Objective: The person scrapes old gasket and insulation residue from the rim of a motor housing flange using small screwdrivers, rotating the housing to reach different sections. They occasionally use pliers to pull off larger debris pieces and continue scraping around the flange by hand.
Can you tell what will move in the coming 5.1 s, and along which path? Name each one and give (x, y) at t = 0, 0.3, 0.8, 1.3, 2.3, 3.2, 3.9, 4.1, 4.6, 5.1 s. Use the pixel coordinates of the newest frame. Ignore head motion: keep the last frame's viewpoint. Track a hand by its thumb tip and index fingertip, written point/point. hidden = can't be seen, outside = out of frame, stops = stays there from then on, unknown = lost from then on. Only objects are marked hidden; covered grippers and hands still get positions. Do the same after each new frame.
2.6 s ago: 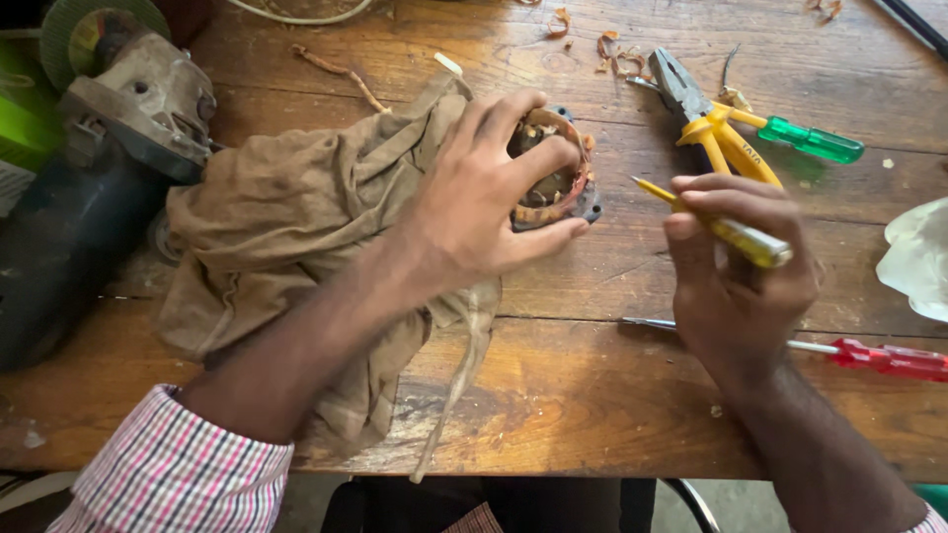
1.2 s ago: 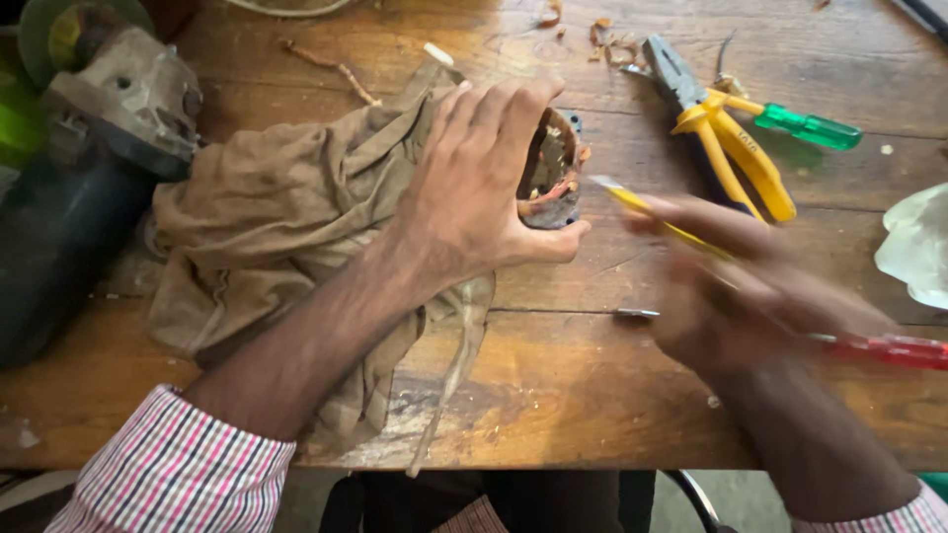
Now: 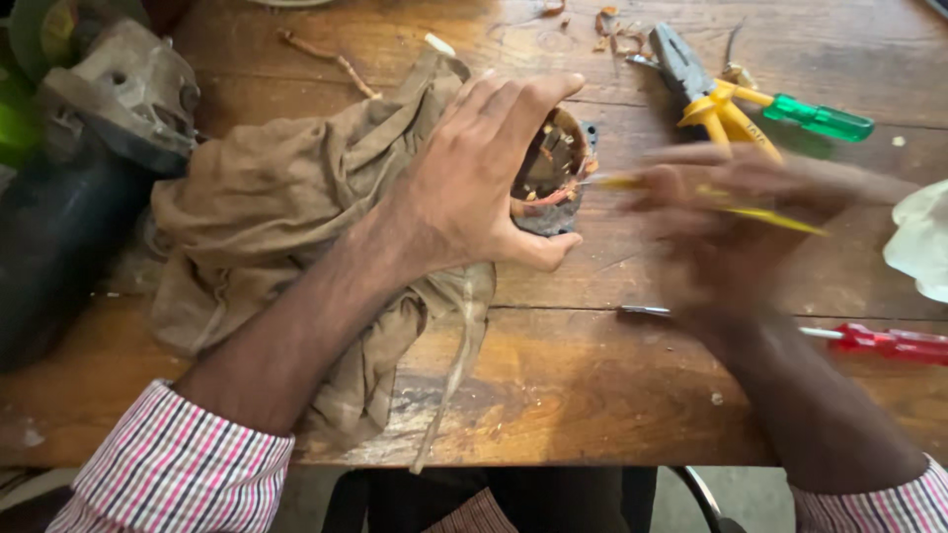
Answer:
round metal motor housing with copper windings: (552, 170) (550, 168) (552, 169) (554, 171) (549, 170) (550, 169) (533, 149) (545, 139) (536, 125) (535, 126)
yellow tester screwdriver: (708, 201) (716, 189) (779, 183) (808, 185) (712, 170) (741, 165) (742, 146) (706, 147) (653, 209) (664, 208)
left hand: (571, 239)/(575, 78) (569, 237)/(575, 75) (566, 239)/(574, 78) (569, 241)/(576, 79) (564, 244)/(574, 75) (567, 246)/(584, 68) (510, 237)/(564, 111) (518, 211)/(536, 140) (529, 214)/(520, 193) (541, 194)/(507, 64)
right hand: (731, 161)/(739, 154) (770, 167)/(754, 160) (811, 159)/(758, 156) (832, 182)/(750, 181) (708, 145)/(725, 130) (713, 148)/(690, 134) (723, 132)/(818, 99) (678, 147)/(769, 128) (629, 205)/(712, 203) (650, 209)/(717, 204)

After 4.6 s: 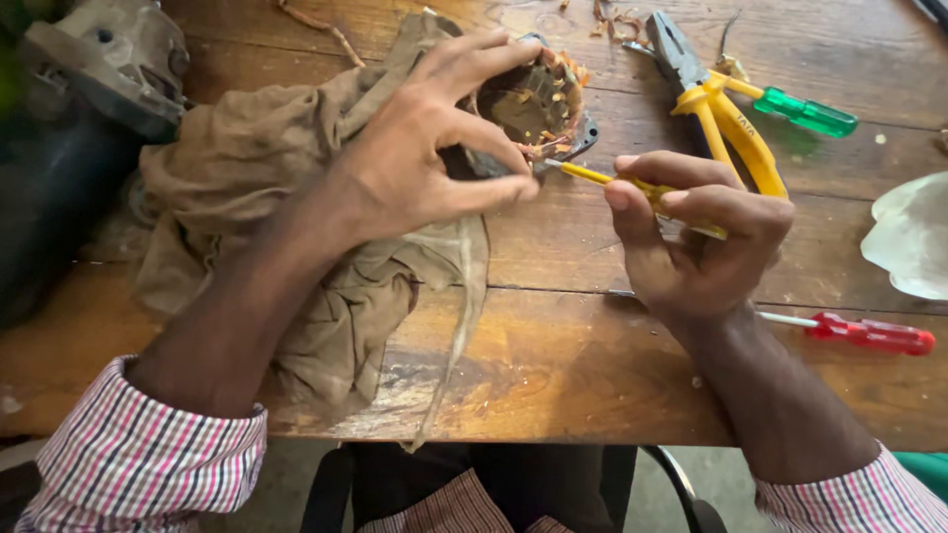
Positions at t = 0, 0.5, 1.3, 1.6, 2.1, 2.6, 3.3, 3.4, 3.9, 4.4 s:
yellow tester screwdriver: (644, 195) (655, 195) (662, 180) (732, 190) (738, 191) (734, 189) (730, 196) (653, 182) (697, 184) (756, 168)
left hand: (520, 199)/(512, 177) (533, 179)/(503, 43) (547, 183)/(493, 27) (545, 187)/(491, 36) (546, 186)/(494, 33) (544, 186)/(492, 24) (544, 187)/(492, 28) (545, 188)/(495, 29) (544, 187)/(493, 28) (536, 186)/(489, 30)
right hand: (621, 191)/(703, 191) (641, 196)/(708, 192) (687, 168)/(718, 169) (636, 171)/(691, 174) (637, 170)/(688, 169) (671, 171)/(678, 167) (662, 180)/(696, 170) (680, 169)/(710, 163) (673, 176)/(675, 168) (720, 133)/(727, 138)

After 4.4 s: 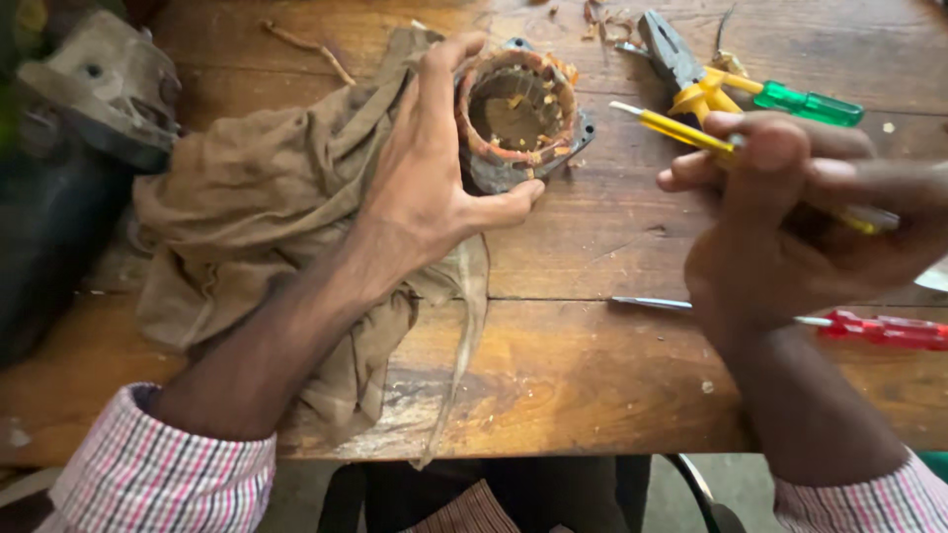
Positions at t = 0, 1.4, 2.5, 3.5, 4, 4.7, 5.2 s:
yellow tester screwdriver: (752, 163) (718, 182) (651, 176) (718, 173) (645, 174) (650, 159) (654, 163)
right hand: (713, 130)/(721, 134) (691, 156)/(709, 149) (664, 171)/(697, 157) (688, 159)/(717, 146) (631, 173)/(688, 166) (648, 130)/(644, 159) (645, 142)/(650, 147)

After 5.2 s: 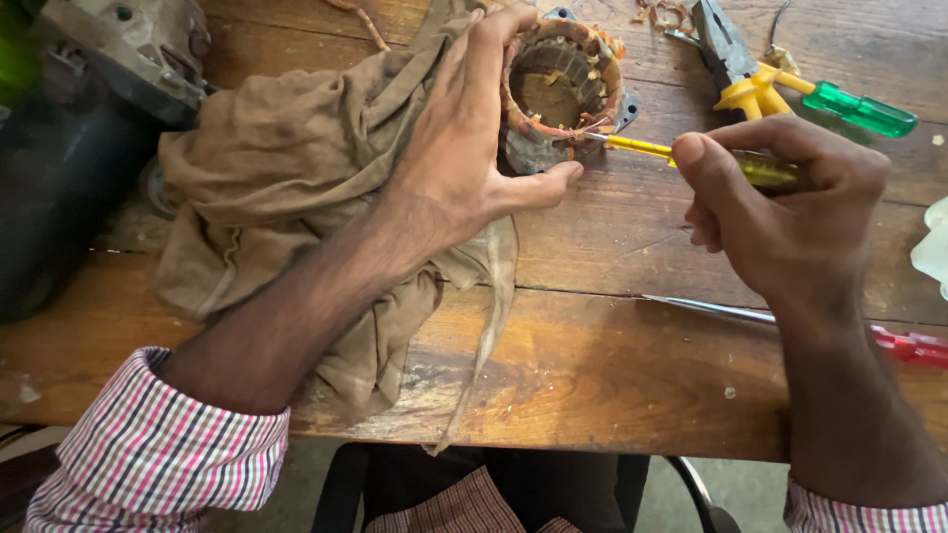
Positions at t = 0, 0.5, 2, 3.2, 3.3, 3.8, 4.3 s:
yellow tester screwdriver: (696, 157) (690, 159) (685, 160) (668, 192) (661, 197) (656, 188) (724, 160)
left hand: (570, 176)/(529, 10) (576, 180)/outside (569, 189)/outside (573, 204)/outside (574, 207)/outside (574, 212)/outside (580, 188)/(533, 7)
right hand: (689, 134)/(693, 140) (679, 148)/(679, 139) (675, 148)/(678, 139) (654, 181)/(670, 180) (648, 193)/(669, 182) (667, 181)/(668, 205) (700, 166)/(731, 149)

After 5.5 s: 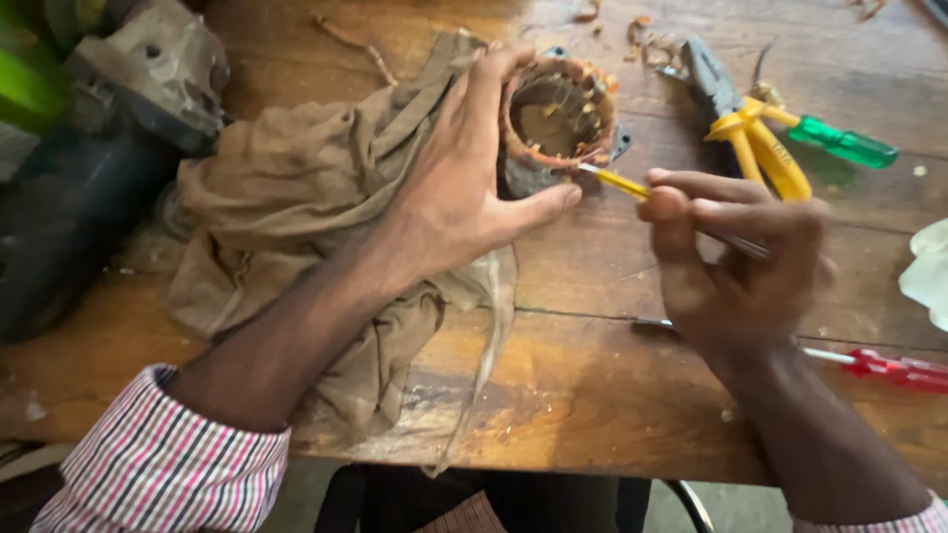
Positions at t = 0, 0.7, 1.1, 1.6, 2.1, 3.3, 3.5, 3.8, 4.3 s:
yellow tester screwdriver: (674, 209) (683, 199) (666, 211) (671, 200) (695, 196) (649, 211) (649, 211) (646, 217) (612, 205)
left hand: (575, 197)/(532, 45) (570, 197)/(529, 48) (567, 198)/(528, 49) (567, 194)/(530, 48) (568, 191)/(530, 45) (561, 207)/(519, 158) (569, 213)/(515, 168) (587, 198)/(522, 163) (588, 202)/(532, 151)
right hand: (694, 209)/(726, 201) (694, 208)/(731, 197) (678, 204)/(733, 205) (682, 194)/(727, 193) (695, 197)/(748, 187) (632, 211)/(678, 210) (629, 211)/(674, 211) (624, 220)/(657, 212) (604, 230)/(620, 187)

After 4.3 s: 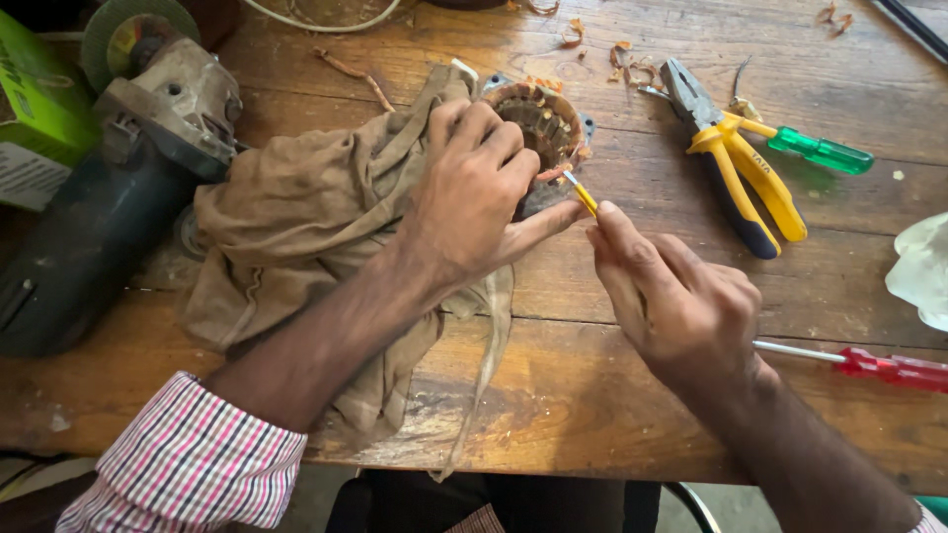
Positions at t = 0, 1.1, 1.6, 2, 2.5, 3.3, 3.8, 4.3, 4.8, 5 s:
round metal motor housing with copper windings: (539, 141) (527, 138) (535, 135) (526, 130) (526, 133) (523, 131) (538, 163) (533, 164) (532, 154) (538, 152)
yellow tester screwdriver: (604, 219) (603, 206) (623, 195) (607, 185) (625, 188) (606, 183) (674, 180) (683, 207) (636, 244) (673, 252)
left hand: (582, 216)/(527, 170) (568, 201)/(529, 167) (571, 200)/(540, 156) (565, 197)/(538, 150) (571, 203)/(530, 157) (566, 201)/(524, 167) (547, 235)/(521, 175) (520, 234)/(529, 152) (534, 227)/(516, 83) (537, 230)/(514, 76)
right hand: (598, 243)/(610, 201) (597, 228)/(606, 174) (609, 209)/(609, 170) (599, 202)/(609, 152) (606, 197)/(603, 166) (610, 178)/(623, 143) (645, 177)/(667, 157) (658, 201)/(731, 178) (620, 235)/(682, 225) (635, 233)/(713, 236)

